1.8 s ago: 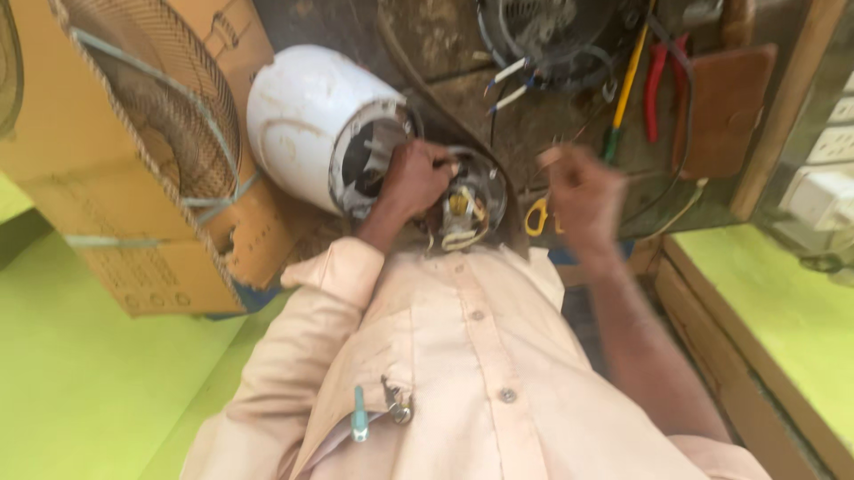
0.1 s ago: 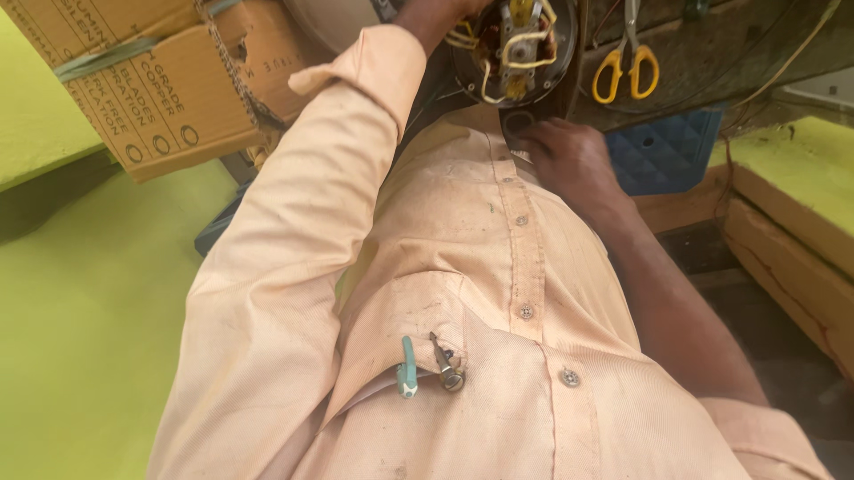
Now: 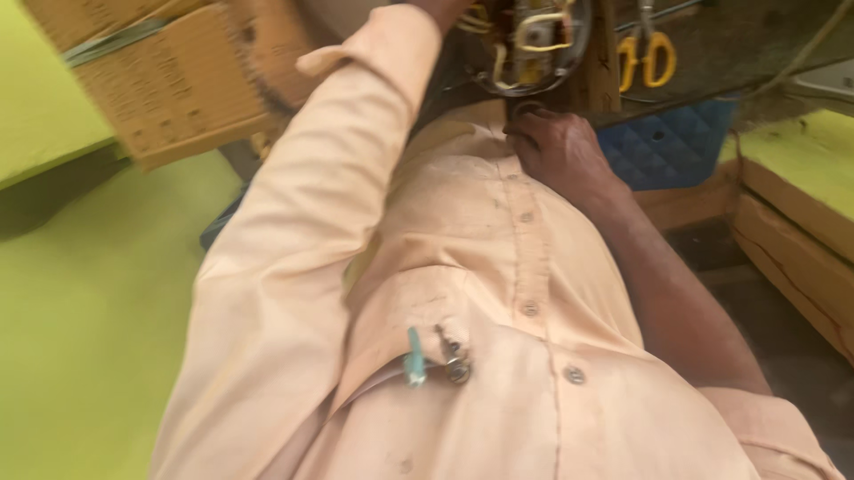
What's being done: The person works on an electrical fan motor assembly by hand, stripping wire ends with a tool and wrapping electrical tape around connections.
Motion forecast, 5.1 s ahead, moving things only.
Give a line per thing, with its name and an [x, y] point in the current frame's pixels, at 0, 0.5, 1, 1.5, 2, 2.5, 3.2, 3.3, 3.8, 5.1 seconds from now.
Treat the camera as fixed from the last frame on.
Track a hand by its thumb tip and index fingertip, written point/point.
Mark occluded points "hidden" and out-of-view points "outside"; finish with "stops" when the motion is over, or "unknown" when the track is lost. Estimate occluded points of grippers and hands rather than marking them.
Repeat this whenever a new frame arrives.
small yellow tester screwdriver: [454, 360] [496, 346] [547, 329] [610, 308] [679, 268] [598, 102] [595, 116] [590, 118] [589, 119] [596, 111]
motor assembly with wires: [528, 40] [576, 50] [571, 44] [569, 60] [572, 55] [574, 26] [580, 12] [580, 9] stops
left hand: [556, 9]/[548, 10] outside outside outside/[550, 6] [553, 7]/[560, 5] outside outside stops
right hand: [524, 139]/[518, 129] [484, 396]/[445, 366] [488, 471]/[417, 396] [747, 471]/[678, 390] [807, 128]/[725, 141] outside outside outside [607, 2]/outside outside

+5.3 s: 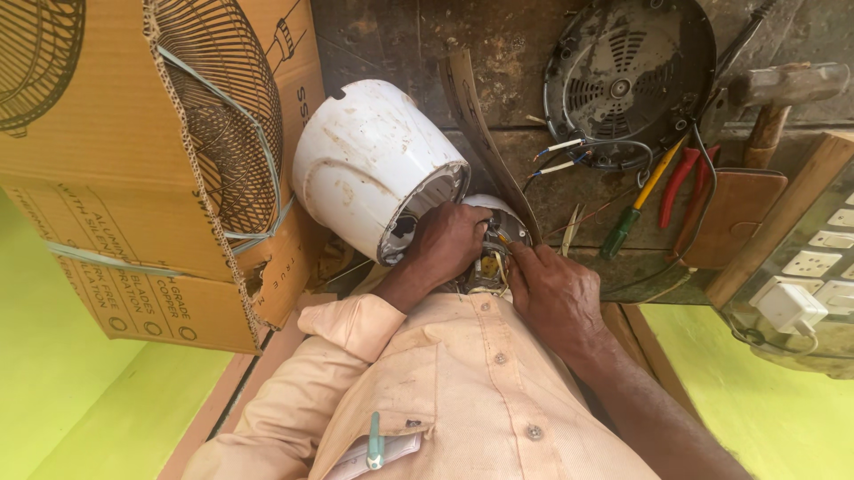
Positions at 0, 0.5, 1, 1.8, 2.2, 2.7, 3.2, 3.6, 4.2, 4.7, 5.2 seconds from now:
small yellow tester screwdriver: [504, 241] [506, 240] [501, 240] [505, 240] [504, 240] [505, 239] [505, 240] [505, 240] [501, 232] [516, 240] [536, 254]
right hand: [512, 263]/[513, 247] [511, 268]/[512, 246] [507, 268]/[507, 249] [512, 267]/[511, 248] [509, 267]/[509, 248] [512, 272]/[511, 250] [510, 270]/[510, 249] [509, 269]/[508, 246] [504, 255]/[513, 249] [519, 255]/[521, 240] [529, 275]/[546, 266]

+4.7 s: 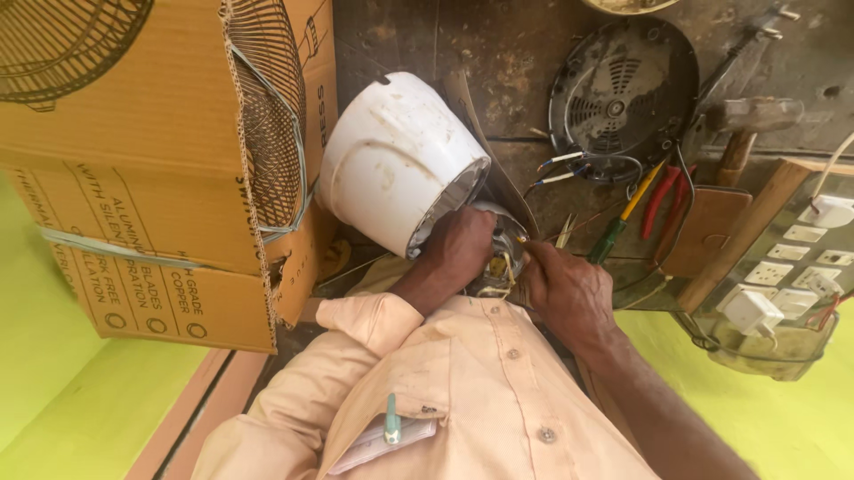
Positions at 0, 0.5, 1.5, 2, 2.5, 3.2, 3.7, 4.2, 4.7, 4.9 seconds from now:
small yellow tester screwdriver: [523, 241] [540, 256] [530, 328] [514, 371] [501, 377] [497, 373] [520, 372] [542, 388] [546, 380] [546, 371]
motor assembly with wires: [498, 253] [494, 264] [475, 266] stops
left hand: [481, 233]/[483, 231] [480, 224]/[491, 217] [397, 297]/[403, 284] [332, 285]/[334, 276] [368, 250]/[368, 238] [351, 455]/[367, 442] [408, 327]/[415, 310] [418, 270]/[420, 258] [424, 274]/[428, 263] [425, 270]/[431, 259]
right hand: [527, 256]/[528, 242] [534, 276]/[549, 267] [515, 333]/[535, 331] [496, 379]/[512, 376] [484, 384]/[498, 382] [482, 382]/[497, 378] [502, 379]/[516, 379] [525, 394]/[541, 393] [529, 388]/[545, 385] [528, 382]/[544, 379]

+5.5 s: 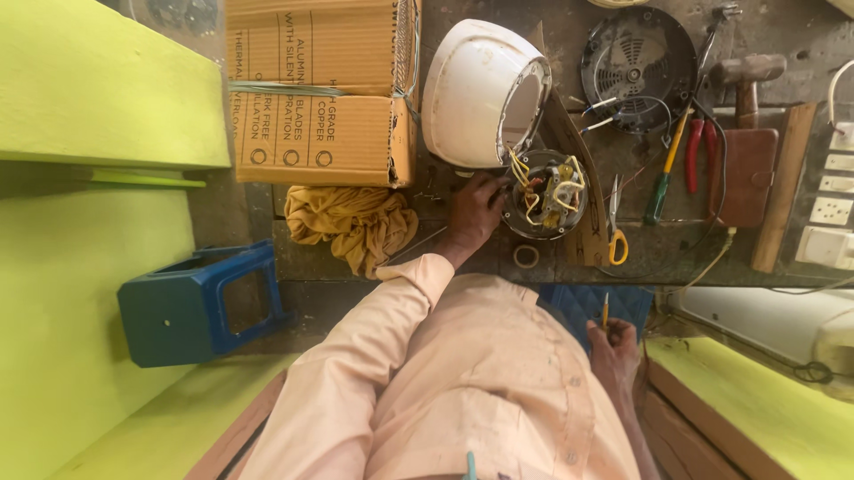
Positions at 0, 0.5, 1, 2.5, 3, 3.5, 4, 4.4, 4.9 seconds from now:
small yellow tester screwdriver: [604, 315] [581, 338] [558, 349] [531, 352] [542, 349] [570, 315] [596, 296] [630, 281] [627, 235]
left hand: [506, 196]/[507, 180] [505, 191]/[506, 179] [511, 188]/[511, 175] [492, 186]/[497, 173] [413, 218]/[418, 210] [468, 252]/[472, 244] [573, 272]/[599, 260] [601, 264]/[603, 257] unknown
right hand: [592, 327]/[604, 327] [569, 351]/[578, 351] [544, 358]/[554, 358] [520, 359]/[527, 360] [529, 355]/[538, 355] [555, 318]/[562, 318] [586, 309]/[588, 302] [622, 298]/[631, 284] [625, 254]/[639, 232]

